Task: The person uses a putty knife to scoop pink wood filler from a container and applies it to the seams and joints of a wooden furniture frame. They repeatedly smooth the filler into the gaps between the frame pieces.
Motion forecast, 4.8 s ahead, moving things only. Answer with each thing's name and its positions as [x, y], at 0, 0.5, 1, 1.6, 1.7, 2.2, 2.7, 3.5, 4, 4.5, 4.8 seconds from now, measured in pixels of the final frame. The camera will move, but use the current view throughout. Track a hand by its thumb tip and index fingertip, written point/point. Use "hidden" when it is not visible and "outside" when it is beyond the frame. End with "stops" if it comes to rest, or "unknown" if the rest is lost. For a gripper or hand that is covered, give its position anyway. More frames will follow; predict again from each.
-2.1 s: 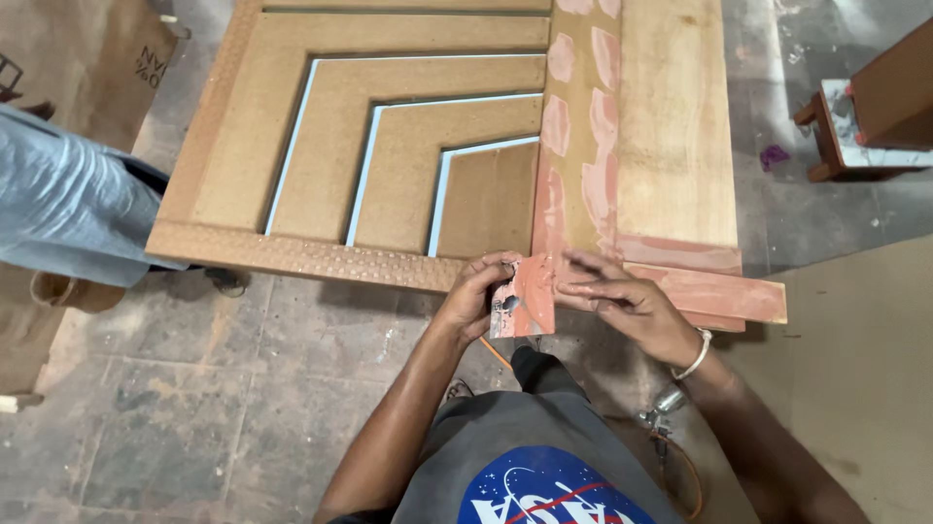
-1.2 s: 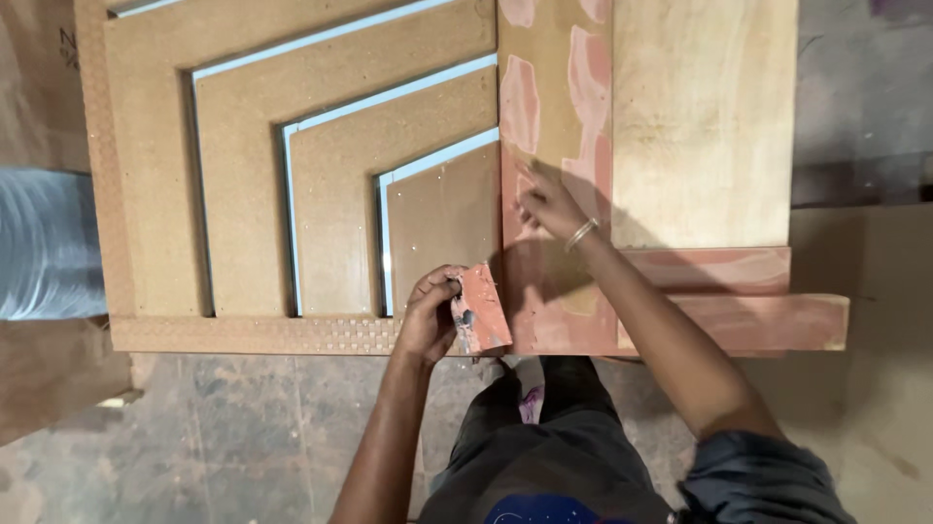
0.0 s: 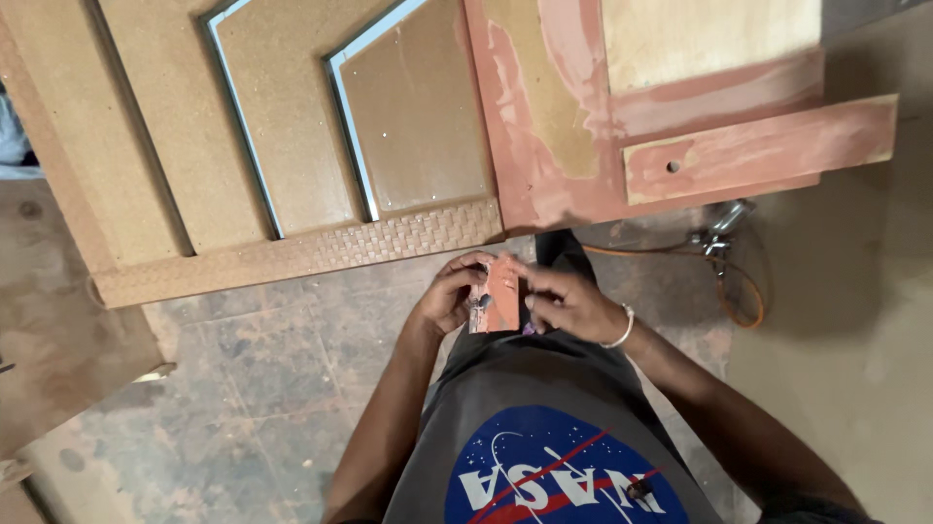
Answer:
flat metal putty scraper coated with pink filler: [496, 297] [462, 238] [438, 278] [481, 288] [468, 279] [463, 299] [472, 339] [641, 359] [763, 289] [810, 158] [842, 37]
left hand: [478, 278]/[493, 261] [436, 230]/[441, 211] [416, 274]/[422, 253] [457, 273]/[466, 254] [452, 271]/[461, 253] [441, 293]/[446, 276] [452, 323]/[461, 301] [618, 326]/[639, 319] [741, 245]/[752, 250] [780, 122]/[795, 125] [785, 28]/[809, 3]
right hand: [532, 304]/[509, 257] [469, 65]/[484, 10] [454, 151]/[483, 109] [526, 308]/[495, 263] [539, 296]/[510, 259] [556, 245]/[534, 202] [523, 363]/[468, 351] [739, 345]/[693, 331] [852, 302]/[829, 258] [886, 213]/[852, 153] outside

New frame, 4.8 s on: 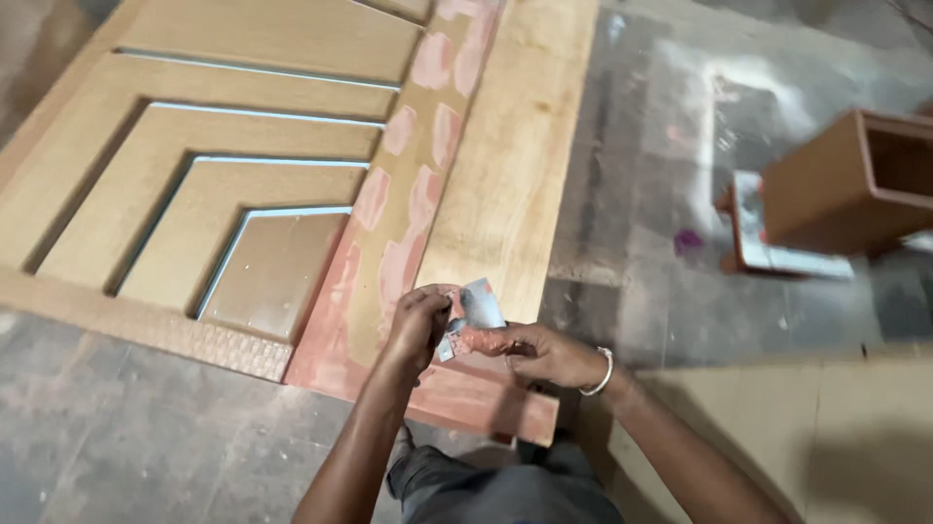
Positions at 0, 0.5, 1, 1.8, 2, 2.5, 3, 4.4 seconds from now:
flat metal putty scraper coated with pink filler: [472, 319] [491, 296] [511, 204] [595, 20] outside outside outside outside
left hand: [446, 300]/[459, 294] [457, 279]/[463, 263] [478, 208]/[480, 189] [572, 20]/[580, 4] outside outside outside outside
right hand: [507, 365]/[475, 339] [524, 293]/[465, 247] [581, 165]/[534, 169] outside outside outside outside outside

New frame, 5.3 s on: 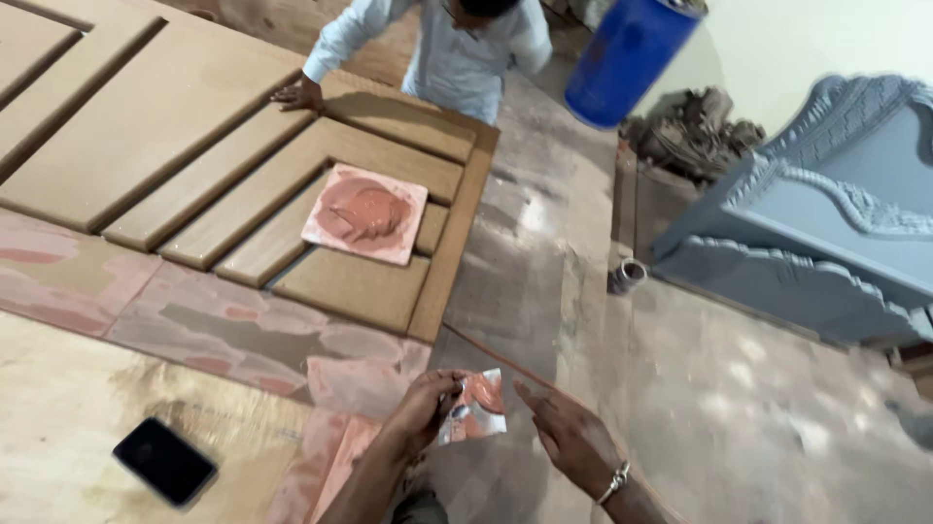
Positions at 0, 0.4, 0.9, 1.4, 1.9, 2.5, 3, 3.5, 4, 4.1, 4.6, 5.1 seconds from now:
flat metal putty scraper coated with pink filler: [475, 406] [458, 292] [462, 200] [394, 201] [401, 231] [441, 155] [454, 144] [448, 140] [414, 140] [417, 160] [466, 135] [474, 158]
left hand: [455, 388]/[474, 383] [431, 275]/[435, 272] [440, 231]/[435, 231] [408, 258]/[385, 267] [395, 245]/[373, 256] [395, 121]/[368, 103] [399, 133]/[371, 139] [389, 144]/[381, 154] [427, 149]/[425, 154] [433, 167]/[432, 170] [475, 143]/[477, 141] [477, 163]/[468, 162]
right hand: [536, 418]/[517, 374] [492, 315]/[487, 283] [464, 203]/[457, 202] [415, 215]/[395, 202] [426, 238]/[421, 237] [448, 147]/[443, 153] [459, 135]/[453, 141] [460, 130]/[453, 135] [445, 122]/[449, 136] [471, 142]/[482, 148] [381, 114]/[381, 123] [374, 105]/[375, 113]

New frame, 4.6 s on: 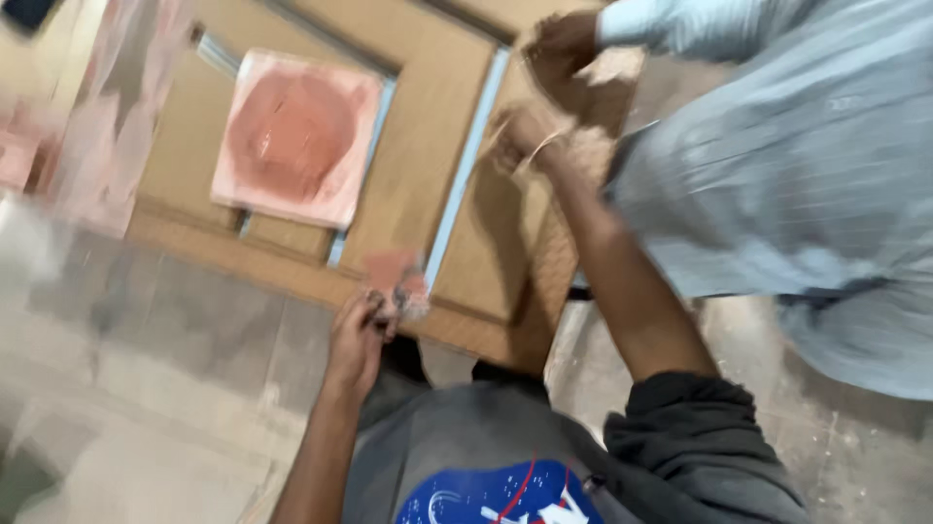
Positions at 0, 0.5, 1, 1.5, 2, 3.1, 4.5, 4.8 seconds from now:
flat metal putty scraper coated with pink filler: [397, 284] [393, 306] [382, 288] [373, 287] [372, 285] [366, 293] [362, 232] [387, 235]
left hand: [370, 299]/[374, 302] [368, 307]/[377, 293] [351, 291]/[354, 291] [349, 284]/[360, 278] [348, 285]/[362, 273] [342, 287]/[353, 282] [347, 247]/[355, 243] [357, 251]/[365, 249]
right hand: [516, 148]/[504, 153] [503, 127]/[496, 133] [431, 277]/[421, 278] [434, 256]/[430, 270] [435, 250]/[430, 261] [453, 227]/[461, 195] [344, 282]/[353, 275] [372, 261]/[356, 269]

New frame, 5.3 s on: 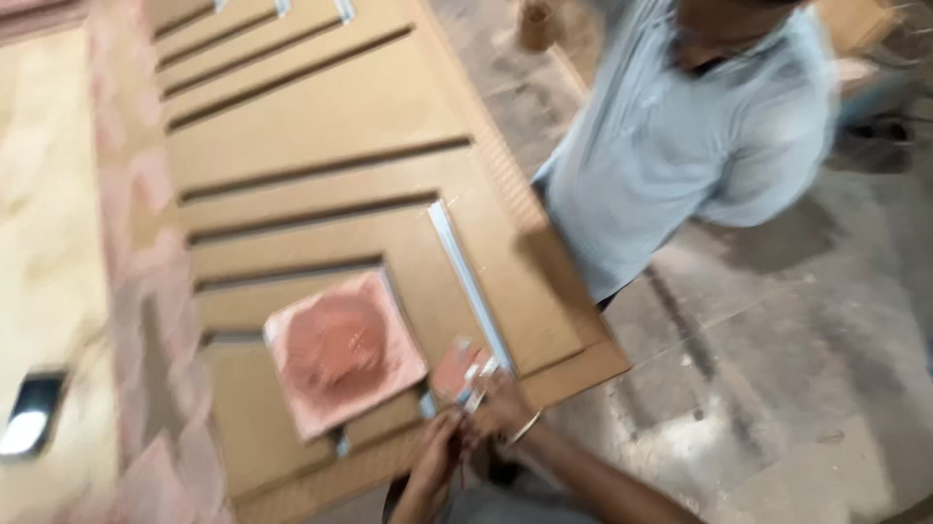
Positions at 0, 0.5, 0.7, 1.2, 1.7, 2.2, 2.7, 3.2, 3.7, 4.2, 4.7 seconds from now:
flat metal putty scraper coated with pink filler: [462, 373] [380, 363] [382, 355] [380, 342] [358, 365] [322, 400] [348, 379] [320, 420] [329, 383] [218, 487] [243, 494]
left hand: [455, 415]/[465, 416] [329, 424]/[319, 408] [315, 435]/[308, 407] [313, 436]/[313, 418] [302, 433]/[305, 419] [287, 440]/[287, 419] [286, 445]/[289, 426] [253, 458]/[255, 447] [206, 511]/[205, 499] outside outside
right hand: [476, 378]/[474, 385] [392, 360]/[391, 346] [379, 365]/[388, 361] [388, 348]/[393, 345] [364, 392]/[358, 371] [315, 406]/[322, 399] [345, 406]/[348, 384] [328, 406]/[328, 394] [337, 410]/[327, 395] [235, 476]/[211, 485] [242, 476]/[254, 472]

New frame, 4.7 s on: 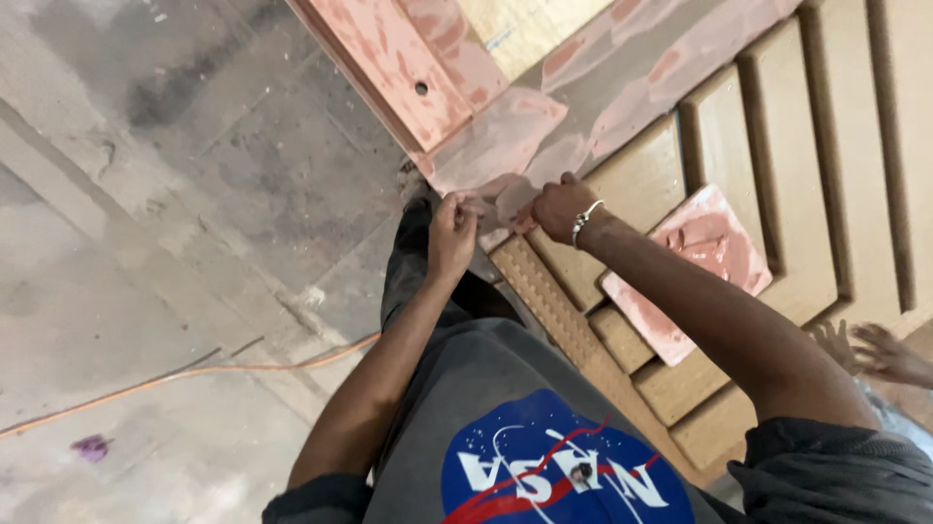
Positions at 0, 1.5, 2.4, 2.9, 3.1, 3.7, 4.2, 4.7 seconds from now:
flat metal putty scraper coated with pink filler: [525, 220] [512, 239] [530, 214] [580, 176] [598, 153] [567, 184] [614, 156] [613, 142]
left hand: [471, 209]/[473, 199] [455, 236]/[466, 229] [470, 223]/[457, 223] [541, 195]/[537, 148] [575, 162]/[575, 110] [558, 119]/[572, 82] [575, 140]/[572, 121] [585, 142]/[573, 100]
right hand: [548, 219]/[548, 222] [533, 239]/[524, 237] [552, 214]/[533, 211] [614, 173]/[593, 158] [634, 157]/[619, 161] [595, 180]/[581, 182] [646, 170]/[633, 169] [648, 135]/[637, 140]

